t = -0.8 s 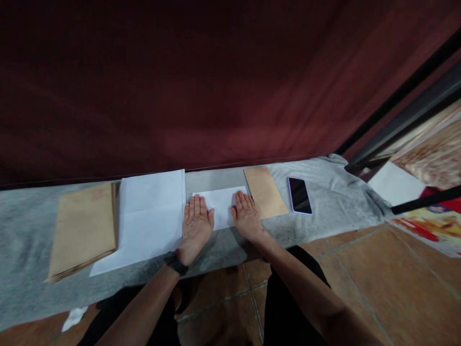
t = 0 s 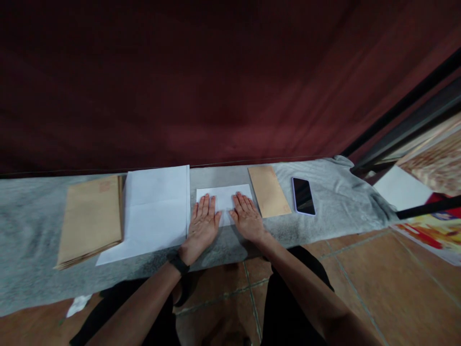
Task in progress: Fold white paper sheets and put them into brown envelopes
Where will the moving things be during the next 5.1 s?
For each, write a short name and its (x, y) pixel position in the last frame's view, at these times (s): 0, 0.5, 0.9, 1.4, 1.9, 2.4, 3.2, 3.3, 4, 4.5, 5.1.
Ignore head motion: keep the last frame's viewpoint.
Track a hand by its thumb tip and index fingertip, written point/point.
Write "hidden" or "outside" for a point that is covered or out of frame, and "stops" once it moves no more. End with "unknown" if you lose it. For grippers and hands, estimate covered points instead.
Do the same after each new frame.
left hand: (218, 214)/(213, 199) (222, 212)/(219, 196) (223, 206)/(224, 192) (221, 201)/(216, 188) (220, 202)/(212, 189) (224, 226)/(224, 210) (226, 234)/(226, 216) (223, 234)/(219, 215) (228, 217)/(228, 201) (221, 206)/(216, 193) (219, 204)/(215, 190)
right hand: (232, 212)/(234, 197) (234, 203)/(236, 191) (226, 200)/(225, 191) (228, 198)/(232, 186) (232, 214)/(241, 198) (235, 217)/(243, 201) (231, 233)/(236, 215) (236, 235)/(242, 215) (233, 218)/(232, 204) (237, 212)/(240, 200) (230, 204)/(234, 191)

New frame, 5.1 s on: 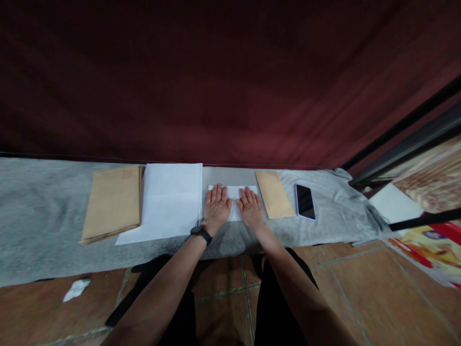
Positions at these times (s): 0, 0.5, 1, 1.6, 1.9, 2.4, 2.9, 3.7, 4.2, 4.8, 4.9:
folded white paper sheet: (233, 203) (234, 203) (234, 203) (234, 202) (234, 203) (234, 202) (234, 202) (236, 193) (232, 204) (232, 210) (232, 211)
left hand: (229, 201)/(225, 188) (235, 206)/(232, 193) (236, 210)/(236, 197) (233, 208)/(230, 195) (230, 207)/(224, 193) (231, 207)/(223, 193) (231, 206)/(224, 193) (214, 183)/(225, 186) (219, 199)/(218, 187) (235, 208)/(237, 197) (229, 205)/(229, 193)
right hand: (239, 202)/(242, 191) (244, 202)/(249, 191) (239, 209)/(239, 198) (245, 211)/(248, 198) (248, 213)/(251, 200) (255, 207)/(261, 200) (256, 205)/(256, 205) (251, 212)/(241, 208) (247, 225)/(236, 221) (251, 231)/(236, 226) (251, 230)/(238, 225)

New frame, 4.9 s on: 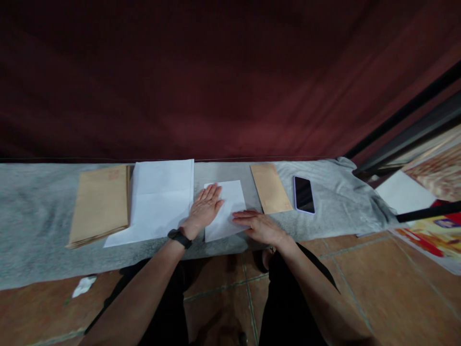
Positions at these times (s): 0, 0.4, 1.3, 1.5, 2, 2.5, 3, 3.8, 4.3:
folded white paper sheet: (225, 208) (225, 206) (224, 197) (224, 197) stops
left hand: (222, 201)/(222, 189) (234, 227)/(238, 209) (210, 204)/(209, 208) (209, 203)/(208, 205) (212, 198)/(208, 189) (212, 198)/(212, 191) (211, 195)/(211, 188) (211, 196)/(212, 185) (230, 199)/(224, 187)
right hand: (245, 228)/(231, 223) (240, 222)/(230, 217) (243, 203)/(244, 194) (243, 201)/(245, 192) (241, 196)/(244, 187) (241, 191)/(244, 185) (240, 195)/(242, 186) (224, 201)/(225, 189) (230, 199)/(230, 187)

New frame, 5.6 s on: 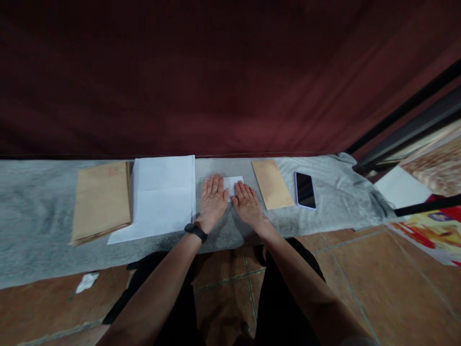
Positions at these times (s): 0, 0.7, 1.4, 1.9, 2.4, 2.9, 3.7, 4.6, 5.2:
left hand: (224, 191)/(219, 179) (225, 192)/(219, 180) (225, 195)/(225, 183) (222, 193)/(216, 180) (223, 192)/(215, 179) (228, 198)/(224, 185) (221, 193)/(215, 181) (233, 200)/(236, 188) unknown
right hand: (234, 198)/(236, 185) (241, 192)/(243, 181) (229, 190)/(230, 180) (234, 190)/(238, 178) (235, 192)/(242, 180) (238, 192)/(243, 181) (236, 204)/(239, 189) (234, 212)/(235, 197) (235, 212)/(235, 197)

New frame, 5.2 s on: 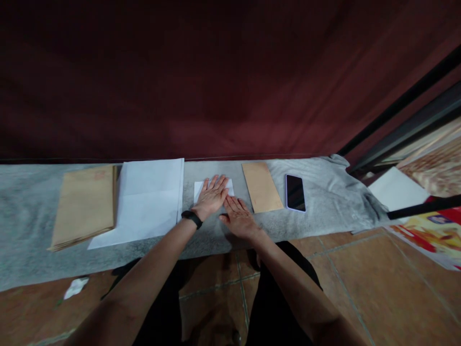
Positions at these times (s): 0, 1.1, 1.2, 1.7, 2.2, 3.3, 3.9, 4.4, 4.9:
right hand: (221, 217)/(223, 201) (224, 201)/(224, 189) (224, 199)/(224, 187) (225, 193)/(228, 182) (225, 192)/(229, 180) (226, 193)/(230, 181) (223, 199)/(226, 184) (220, 206)/(225, 190) (223, 206)/(231, 190)

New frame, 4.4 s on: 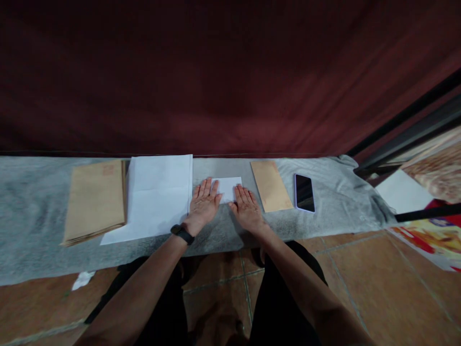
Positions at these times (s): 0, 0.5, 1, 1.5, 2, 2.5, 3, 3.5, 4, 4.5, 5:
folded white paper sheet: (223, 191) (222, 191) (223, 191) (223, 191) (223, 190) (223, 191) (222, 192) (222, 194) (229, 179) (231, 188) (228, 193)
left hand: (219, 196)/(216, 182) (215, 193)/(209, 181) (234, 208)/(236, 194) (225, 199)/(226, 187) (223, 197)/(223, 184) (217, 192)/(213, 180) (213, 187)/(211, 178) (211, 186)/(209, 185) (205, 170)/(211, 175) (217, 193)/(214, 174) (210, 189)/(213, 173)
right hand: (231, 204)/(236, 189) (234, 204)/(241, 188) (238, 203)/(241, 189) (236, 203)/(241, 188) (228, 208)/(232, 192) (233, 204)/(238, 189) (233, 204)/(238, 189) (230, 206)/(237, 189) (236, 193)/(231, 188) (245, 187)/(244, 186) (243, 201)/(248, 184)

